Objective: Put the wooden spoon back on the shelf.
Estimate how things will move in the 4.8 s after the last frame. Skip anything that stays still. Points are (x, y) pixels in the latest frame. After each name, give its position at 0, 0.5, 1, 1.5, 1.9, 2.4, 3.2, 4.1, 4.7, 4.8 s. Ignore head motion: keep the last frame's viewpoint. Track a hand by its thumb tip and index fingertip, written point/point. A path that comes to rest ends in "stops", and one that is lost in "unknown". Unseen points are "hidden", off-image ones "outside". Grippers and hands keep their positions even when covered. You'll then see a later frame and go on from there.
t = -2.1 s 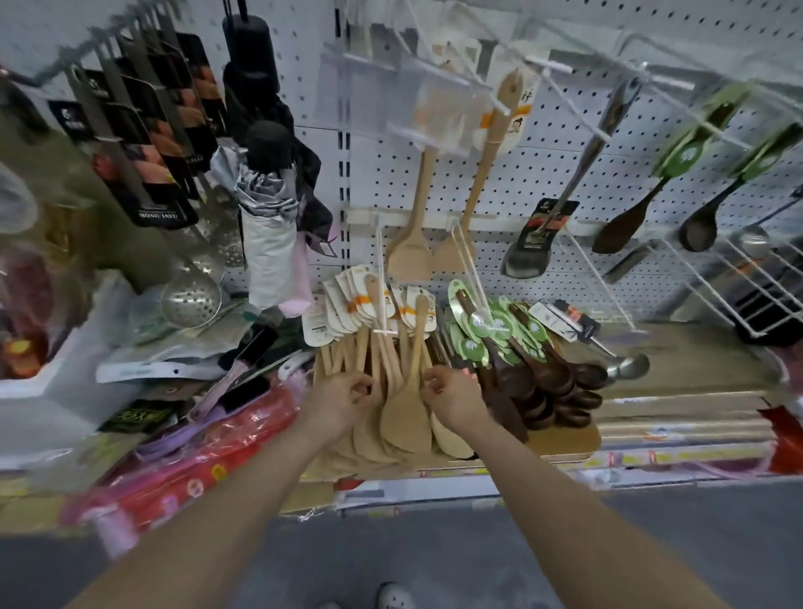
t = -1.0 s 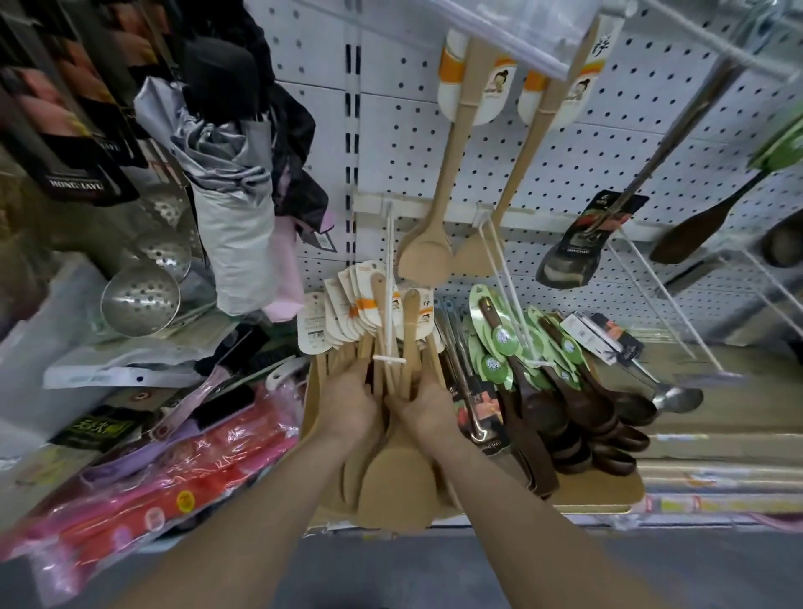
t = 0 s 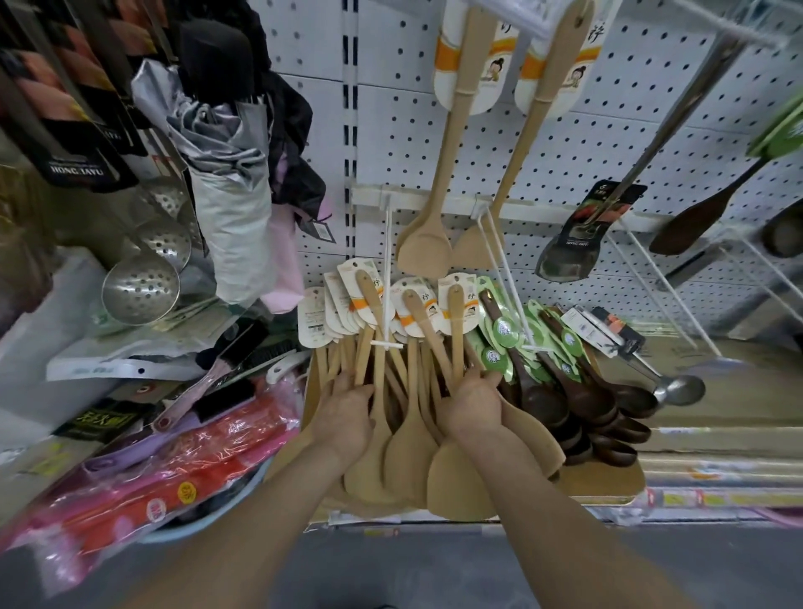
wooden spoon with label card: (459, 408) (475, 414) (485, 404) (435, 501) outside hidden hidden hidden (523, 411) (512, 392)
wooden spatula with label card: hidden hidden hidden hidden hidden hidden hidden hidden (262, 435) (262, 413)
wooden spatula with label card: hidden hidden hidden hidden hidden hidden hidden hidden (178, 429) (167, 409)
left hand: (365, 413)/(375, 381) (395, 400)/(409, 372) (407, 399)/(410, 384) (392, 461)/(383, 474) (96, 608)/(160, 567) unknown
right hand: (453, 403)/(463, 383) (467, 398)/(487, 381) (467, 389)/(472, 388) (418, 502)/(431, 494) outside unknown

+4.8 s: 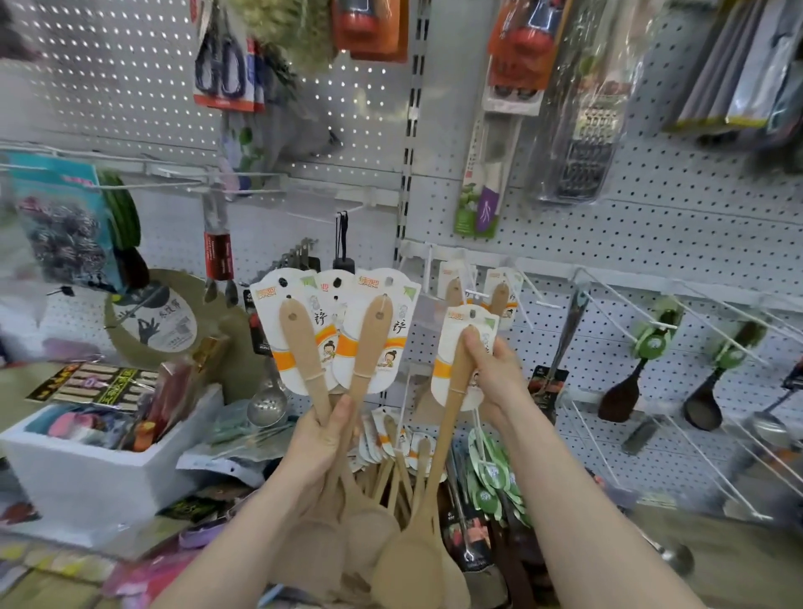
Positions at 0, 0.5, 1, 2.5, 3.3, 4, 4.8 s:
wooden spoon with label card: (439, 452) (437, 420) (439, 365) (425, 356) hidden hidden hidden
wooden spatula with label card: (349, 427) (339, 401) (340, 386) (440, 444) (434, 372) stops
wooden spatula with label card: (326, 421) (318, 397) (322, 382) (321, 424) (327, 408) (329, 447) (346, 469)
wooden spatula with label card: hidden hidden hidden (353, 420) (346, 403) (353, 448) (434, 452)
left hand: (351, 390)/(354, 428) (342, 373)/(347, 405) (347, 364)/(345, 395) (346, 410)/(345, 426) (346, 392)/(352, 404) (355, 428)/(360, 443) (365, 428)/(370, 421)
right hand: (468, 330)/(464, 331) (461, 311)/(460, 311) (456, 298)/(483, 301) (478, 320)/(471, 332) (470, 300)/(460, 308) (418, 346)/(395, 362) (480, 332)/(476, 327)

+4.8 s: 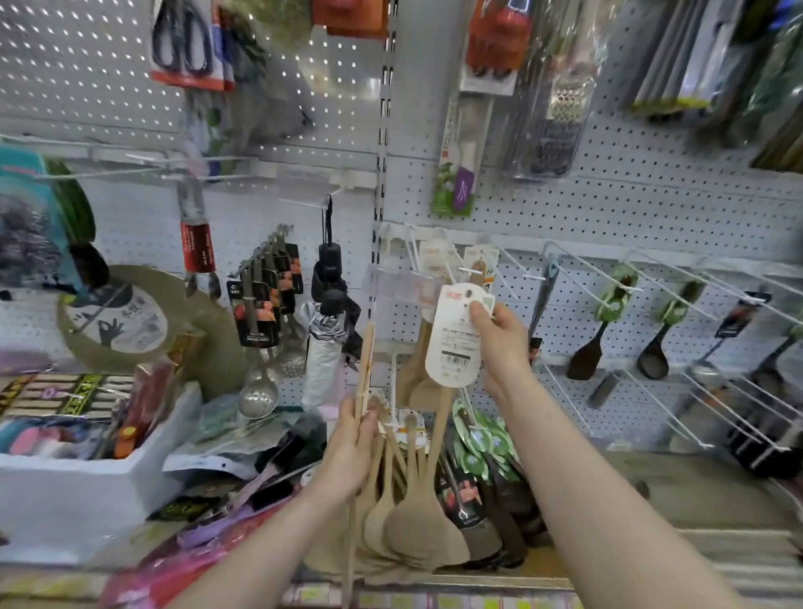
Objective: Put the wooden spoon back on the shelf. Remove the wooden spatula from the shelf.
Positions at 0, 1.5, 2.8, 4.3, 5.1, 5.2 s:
wooden spatula with label card: (358, 446) (433, 424) (438, 351) hidden hidden hidden
wooden spatula with label card: (439, 421) (400, 437) (387, 420) (431, 403) (436, 348) (434, 348)
left hand: (372, 406)/(375, 399) (438, 424)/(432, 405) (408, 390)/(413, 393) (440, 383)/(438, 370) (424, 388)/(424, 364) (420, 396)/(422, 371)
right hand: (475, 306)/(469, 302) (455, 327)/(445, 327) (460, 278)/(461, 270) (462, 293)/(455, 298) (455, 289)/(457, 295) (460, 307)/(466, 303)

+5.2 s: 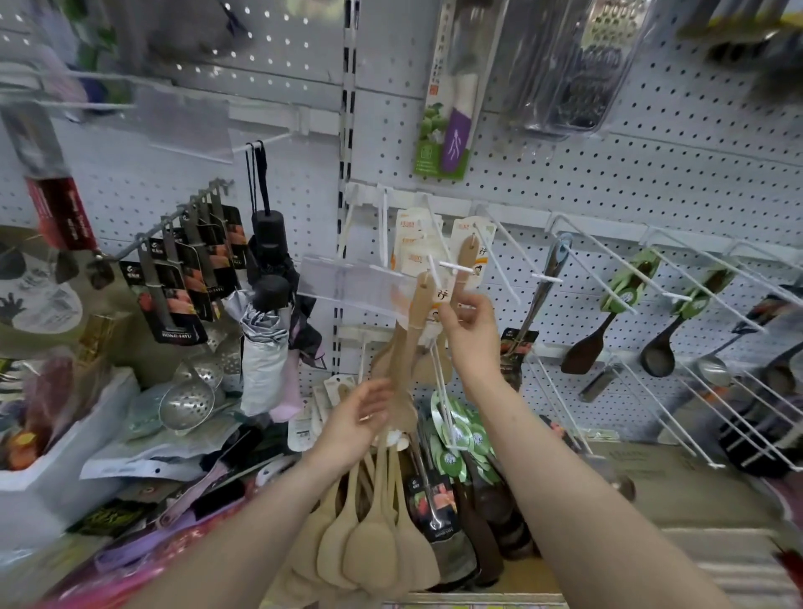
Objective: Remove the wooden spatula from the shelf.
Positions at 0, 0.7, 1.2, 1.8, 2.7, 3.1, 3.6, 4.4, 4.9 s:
wooden spatula with label card: (408, 352) (396, 373) stops
wooden spatula with label card: hidden hidden hidden (396, 498) (400, 494) (405, 494) (402, 505) (403, 547) (332, 607)
bunch of wooden spatulas: (339, 496) (339, 496) (339, 496) (337, 488) (338, 484) (320, 488) (331, 503) (339, 536) (299, 599)
left hand: (387, 414)/(391, 382) (315, 506)/(324, 488) (326, 495)/(331, 474) (332, 506)/(342, 477) (350, 489)/(344, 481) (325, 501)/(325, 482) (341, 524)/(334, 496) (350, 549)/(350, 542) outside/(316, 600)
right hand: (443, 304)/(452, 298) (408, 508)/(388, 502) (380, 486)/(394, 495) (376, 491)/(393, 488) (395, 486)/(401, 475) (391, 497)/(402, 480) (387, 502)/(397, 485) (400, 543)/(412, 512) outside/(327, 565)

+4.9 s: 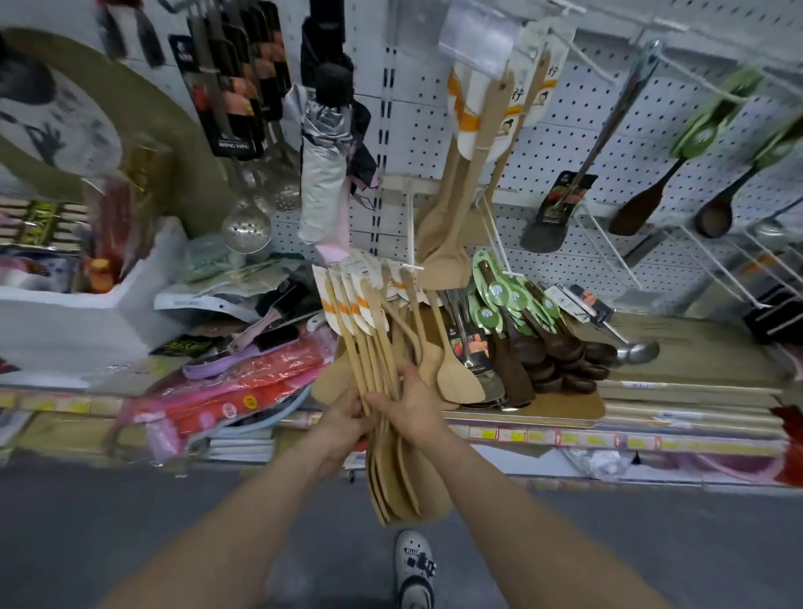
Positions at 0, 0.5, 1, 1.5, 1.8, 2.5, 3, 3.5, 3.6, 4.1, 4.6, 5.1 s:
wooden spatula with label card: (397, 396) (267, 386) (49, 354) (76, 304) (257, 266) (526, 270) (512, 252) (504, 226) (501, 219) (481, 163) (480, 118) (480, 118)
wooden spatula with label card: hidden hidden hidden outside (178, 293) (412, 245) (432, 214) (429, 203) (425, 206) (392, 201) (415, 238) (470, 286)
wooden spatula with label card: hidden hidden hidden hidden hidden hidden hidden hidden hidden hidden (380, 278) (402, 307)
bunch of wooden spatulas: (368, 389) (267, 376) (103, 334) (120, 300) (224, 293) (355, 276) (365, 261) (372, 256) (370, 256) (341, 255) (357, 267) (374, 284)
left hand: (378, 418)/(381, 393) (270, 397)/(288, 367) (66, 243)/(88, 242) (146, 233)/(156, 202) (263, 249)/(267, 227) (394, 247)/(400, 244) (408, 234)/(414, 233) (408, 234)/(414, 228) (405, 238)/(411, 231) (382, 236)/(379, 237) (398, 253)/(398, 254) (428, 271)/(422, 277)
right hand: (367, 396)/(389, 368) (260, 407)/(271, 349) (135, 380)/(113, 291) (78, 240)/(126, 193) (267, 186)/(301, 143) (506, 198)/(535, 179) (498, 197)/(522, 182) (492, 183)/(518, 165) (493, 179)/(516, 165) (477, 131)/(494, 120) (426, 167)/(427, 170) (433, 178)/(453, 154)

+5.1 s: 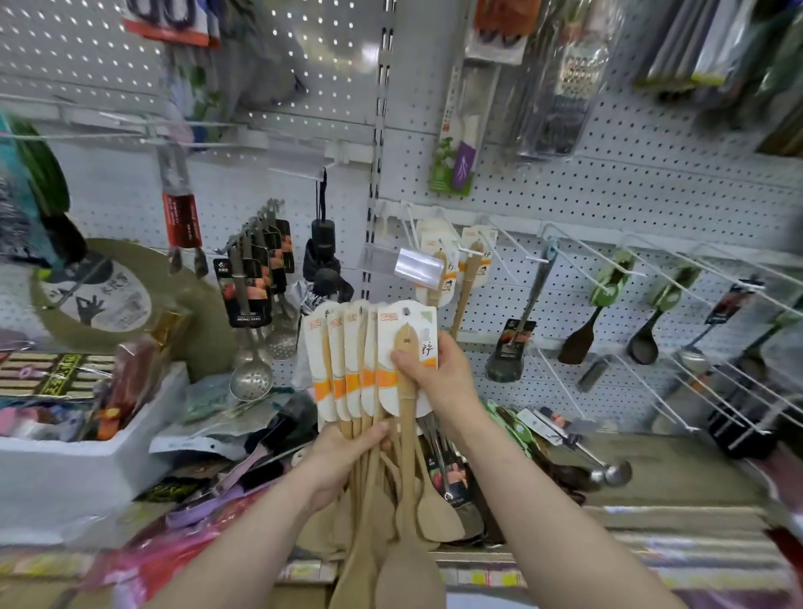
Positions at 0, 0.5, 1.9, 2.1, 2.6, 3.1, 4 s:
wooden spatula with label card: (408, 452) (457, 409) (430, 305) (430, 316) (430, 316) (430, 316) hidden
wooden spatula with label card: (374, 452) (370, 439) (375, 413) (386, 418) (432, 433) (444, 388) (435, 335)
wooden spatula with label card: hidden hidden (358, 404) (369, 414) (367, 425) (356, 413) (375, 406)
bunch of wooden spatulas: (351, 433) (346, 426) (343, 406) (352, 415) (349, 425) (338, 413) (355, 402)
left hand: (393, 422)/(391, 424) (377, 410)/(385, 398) (381, 388)/(387, 382) (393, 398)/(399, 392) (388, 405)/(399, 397) (374, 393)/(387, 386) (379, 378)/(387, 400)
right hand: (393, 354)/(408, 336) (476, 292)/(474, 289) (434, 302)/(430, 313) (396, 317)/(396, 321) (450, 317)/(452, 307) (455, 280)/(455, 275) (453, 291)/(459, 301)

